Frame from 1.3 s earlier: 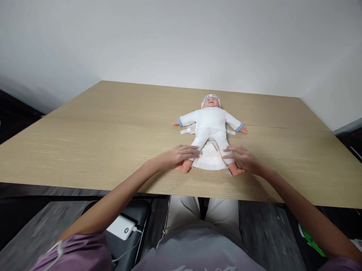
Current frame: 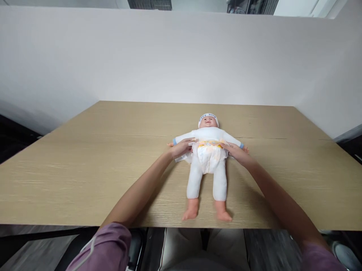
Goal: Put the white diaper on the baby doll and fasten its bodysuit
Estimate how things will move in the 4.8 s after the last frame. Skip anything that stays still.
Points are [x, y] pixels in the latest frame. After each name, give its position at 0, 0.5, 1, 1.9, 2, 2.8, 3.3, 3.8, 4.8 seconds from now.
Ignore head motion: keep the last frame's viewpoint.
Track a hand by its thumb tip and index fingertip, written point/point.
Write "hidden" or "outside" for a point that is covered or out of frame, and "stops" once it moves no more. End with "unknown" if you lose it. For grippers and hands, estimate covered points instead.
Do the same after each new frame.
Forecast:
baby doll in white bodysuit: [209, 148] [210, 151] [207, 154] [207, 153] [207, 153] [208, 156] [208, 154] [207, 154] [208, 146]
white diaper: [209, 157] [210, 159] [208, 165] [208, 161] [207, 158] [206, 161] [207, 163] [206, 159] [209, 156]
left hand: [200, 143]/[197, 145] [209, 139]/[208, 138] [226, 156]/[224, 147] [217, 147]/[218, 136] [199, 145]/[205, 138] [182, 149]/[176, 156] [197, 140]/[198, 146] [199, 148]/[191, 145] [205, 173]/[199, 177]
right hand: [219, 143]/[217, 147] [232, 155]/[236, 156] [231, 157]/[237, 161] [220, 160]/[215, 147] [220, 161]/[214, 146] [196, 148]/[201, 148] [198, 146]/[201, 149] [207, 142]/[207, 141] [213, 173]/[212, 175]

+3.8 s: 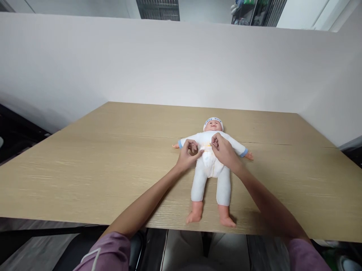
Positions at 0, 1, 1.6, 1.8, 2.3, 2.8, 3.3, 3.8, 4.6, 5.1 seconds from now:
baby doll in white bodysuit: [212, 157] [213, 149] [213, 149] [213, 149] [213, 149] [213, 149] [213, 149] [213, 149] [213, 150] [248, 216]
white diaper: [211, 162] [213, 159] [213, 161] [213, 161] [213, 161] [214, 161] [213, 161] [213, 161] [214, 161] [272, 244]
left hand: [205, 150]/[197, 147] [209, 175]/[203, 179] [209, 176]/[206, 178] [208, 175]/[205, 175] [205, 173]/[201, 166] [207, 173]/[207, 170] [208, 169]/[205, 168] [203, 168]/[201, 162] [197, 145]/[193, 137] [209, 226]/[201, 209]
right hand: [213, 145]/[213, 144] [218, 176]/[217, 178] [216, 183]/[214, 178] [217, 180]/[217, 180] [220, 173]/[223, 172] [219, 172]/[223, 172] [219, 172]/[222, 173] [223, 176]/[222, 173] [230, 145]/[233, 143] [256, 184]/[250, 175]

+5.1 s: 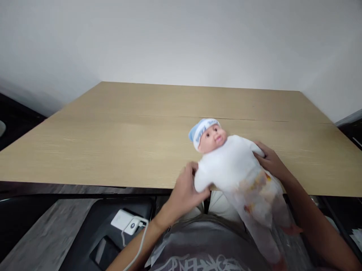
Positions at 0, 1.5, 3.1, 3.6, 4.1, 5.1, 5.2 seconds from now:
baby doll in white bodysuit: [240, 177] [219, 231] [213, 216] [213, 235] [212, 232] stops
white diaper: [259, 198] [237, 245] [265, 268] hidden hidden [220, 197] [220, 199]
left hand: [206, 185]/[199, 172] [232, 258]/[234, 247] [253, 242]/[254, 225] [256, 255]/[260, 239] outside/[252, 255] [241, 268]/[251, 252] [241, 268]/[251, 252]
right hand: [249, 152]/[244, 146] [235, 217]/[227, 208] [252, 264]/[249, 260] unknown

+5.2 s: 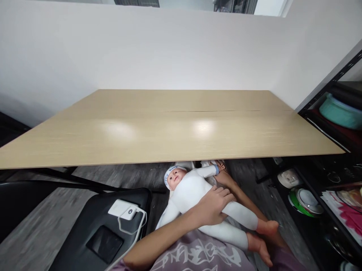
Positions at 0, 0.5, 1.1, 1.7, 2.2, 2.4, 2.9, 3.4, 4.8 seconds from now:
baby doll in white bodysuit: [200, 196] [200, 197] [197, 206] [217, 188] [211, 162] [209, 155] [202, 130] [203, 117] [202, 112]
white diaper: [210, 178] [217, 178] [217, 165] hidden hidden hidden hidden hidden [216, 184]
left hand: [226, 215]/[234, 203] [227, 216]/[235, 205] [228, 233]/[233, 207] [189, 185]/[186, 167] [188, 152]/[184, 138] [183, 146]/[178, 140] [182, 122]/[178, 119] [180, 114]/[177, 109] [216, 173]/[213, 176]
right hand: [211, 173]/[209, 162] [218, 180]/[216, 167] [193, 180]/[188, 174] [228, 165]/[225, 155] [231, 147]/[232, 144] [227, 141]/[228, 136] [220, 124]/[218, 118] [218, 113]/[218, 109] [219, 174]/[218, 173]

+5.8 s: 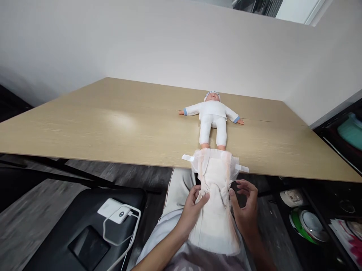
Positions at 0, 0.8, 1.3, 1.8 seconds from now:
white diaper: [215, 197] [210, 172] [208, 171] [207, 169]
right hand: [231, 190]/[237, 182] [205, 172]/[207, 156] [205, 173]/[206, 157] [207, 176]/[206, 156]

